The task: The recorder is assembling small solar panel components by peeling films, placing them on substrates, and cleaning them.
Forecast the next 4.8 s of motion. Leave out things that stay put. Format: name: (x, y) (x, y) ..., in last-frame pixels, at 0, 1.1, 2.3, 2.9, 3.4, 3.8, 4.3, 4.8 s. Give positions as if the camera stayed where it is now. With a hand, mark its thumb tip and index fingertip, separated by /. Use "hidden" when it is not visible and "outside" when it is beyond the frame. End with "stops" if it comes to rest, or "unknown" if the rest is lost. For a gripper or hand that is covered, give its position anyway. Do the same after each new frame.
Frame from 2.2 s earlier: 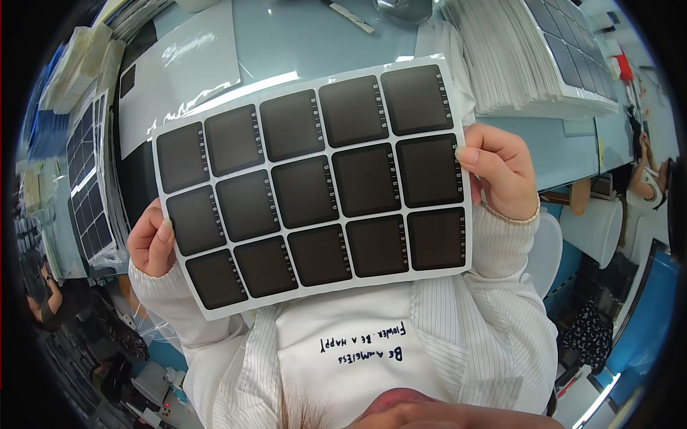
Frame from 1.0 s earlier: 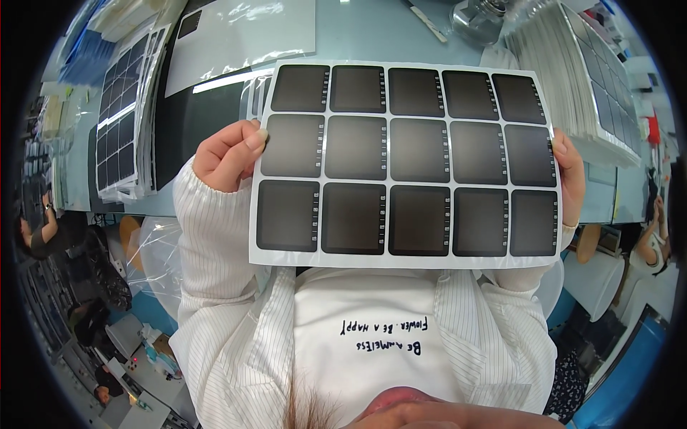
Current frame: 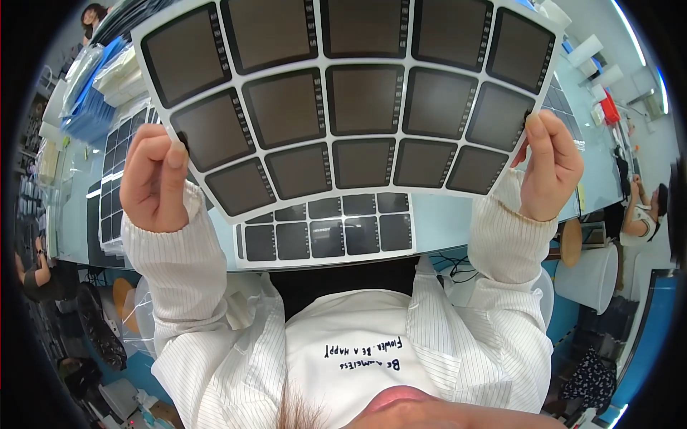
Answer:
white sheet of dark square panels: (364, 100) (431, 64) (533, 92) (520, 90) stops
bundle of film-covered panel sheets: (116, 182) (116, 182) (116, 182) (116, 182) (116, 182) (116, 182) (116, 182) (133, 177)
left hand: (179, 147)/(181, 156) (274, 59)/(269, 71) (337, 99)/(322, 123) (115, 175)/(119, 176) (115, 215)/(106, 213) (118, 217)/(111, 212) (129, 230)/(118, 226) (98, 207)/(104, 208)
right hand: (533, 124)/(525, 111) (580, 115)/(569, 112) (566, 90)/(561, 93) (560, 82)/(558, 91) unknown

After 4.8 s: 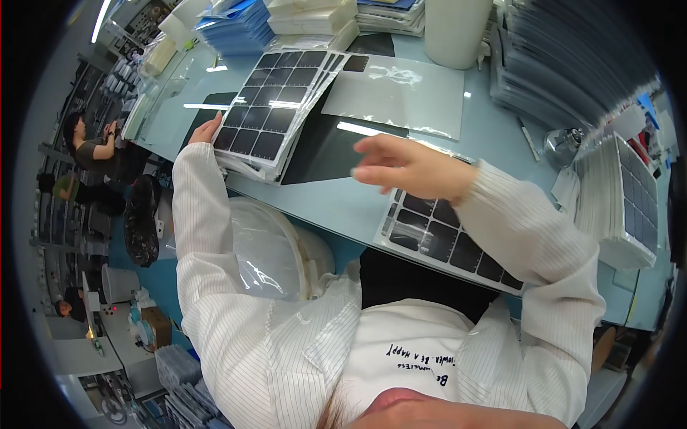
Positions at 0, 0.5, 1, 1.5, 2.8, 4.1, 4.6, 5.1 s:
white sheet of dark square panels: hidden hidden hidden hidden hidden (488, 222) (487, 231) (494, 236)
bundle of film-covered panel sheets: (274, 105) (276, 108) (283, 111) (292, 125) (466, 212) (469, 221) (478, 232) (478, 232)
clear protective film: hidden hidden hidden hidden hidden (497, 222) (497, 231) (504, 236)
left hand: (217, 115)/(220, 119) (234, 123)/(229, 127) (237, 130)/(230, 134) (213, 155)/(235, 159) (429, 297)/(434, 287) (434, 122)/(437, 128) (533, 205)/(542, 184) (541, 216)/(550, 188)
right hand: (359, 175)/(361, 156) (261, 129)/(279, 144) (282, 111)/(288, 130) (310, 127)/(307, 136) (527, 200)/(515, 182) (517, 305)/(541, 264) (547, 213)/(556, 193) (549, 210)/(560, 193)

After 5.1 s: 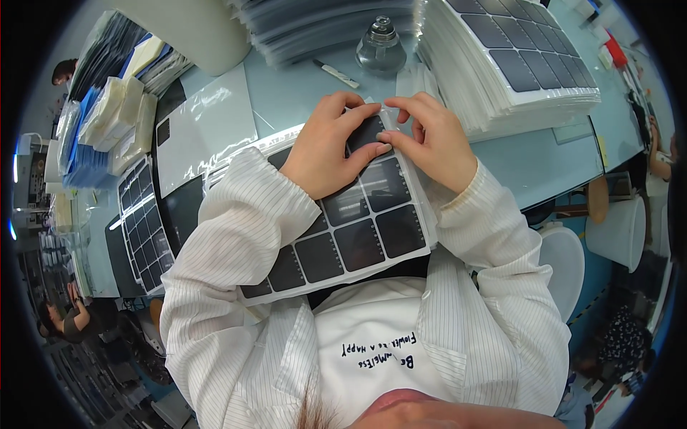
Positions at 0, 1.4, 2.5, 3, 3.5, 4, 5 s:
white sheet of dark square panels: (335, 209) (334, 200) (334, 175) (339, 177) (317, 206) (289, 220) (299, 237)
clear protective film: (335, 209) (328, 201) (200, 342) (179, 351) (175, 332) stops
left hand: (382, 148)/(374, 109) (330, 201)/(324, 199) (182, 366)/(187, 363) (168, 327)/(168, 326) (211, 243)/(212, 252) (212, 249)/(208, 260) (200, 267)/(204, 281)
right hand: (392, 133)/(393, 104) (393, 95)/(396, 108) (401, 84)/(397, 93) (412, 89)/(407, 100) (415, 176)/(411, 173) (398, 184)/(404, 185) (434, 210)/(441, 216)

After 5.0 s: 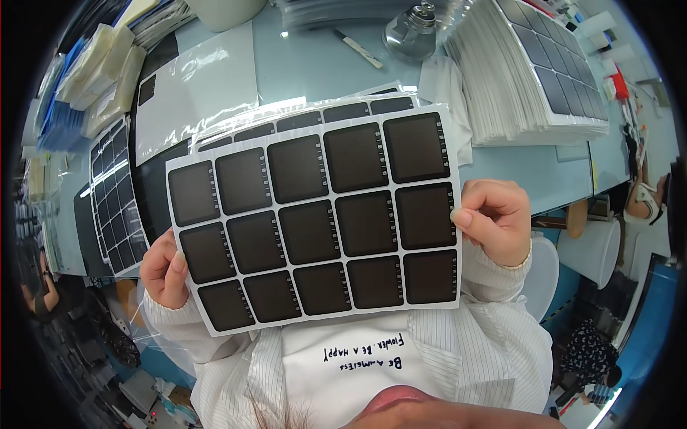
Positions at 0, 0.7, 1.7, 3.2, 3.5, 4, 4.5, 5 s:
white sheet of dark square panels: (309, 231) (318, 220) (311, 203) (313, 201) (311, 161) (362, 108) (537, 72) (568, 66)
left hand: (180, 256)/(183, 271) (183, 238)/(189, 257) (178, 216)/(185, 236) (174, 227)/(180, 245) (156, 231)/(159, 239) (120, 208)/(123, 215) (285, 6)/(247, 44) (530, 28)/(508, 34)
right hand: (460, 216)/(464, 224) (472, 195)/(474, 209) (470, 160)/(466, 175) (485, 158)/(486, 173) (510, 152)/(503, 160) (572, 136)/(561, 135) (618, 128)/(607, 125) (613, 78)/(607, 80)

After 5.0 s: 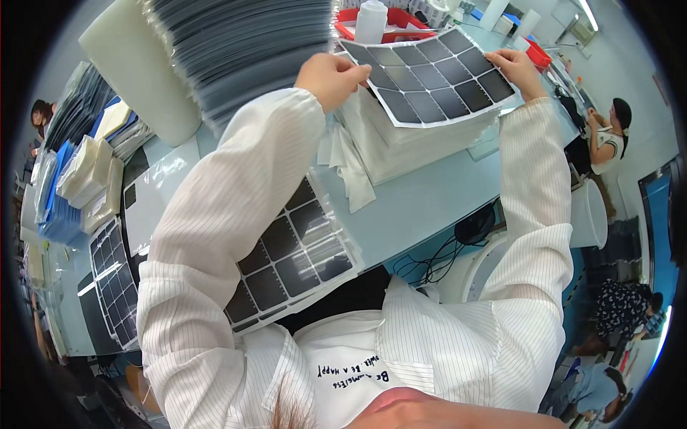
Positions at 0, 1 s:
left hand: (369, 70)/(360, 84) (301, 195)/(302, 166)

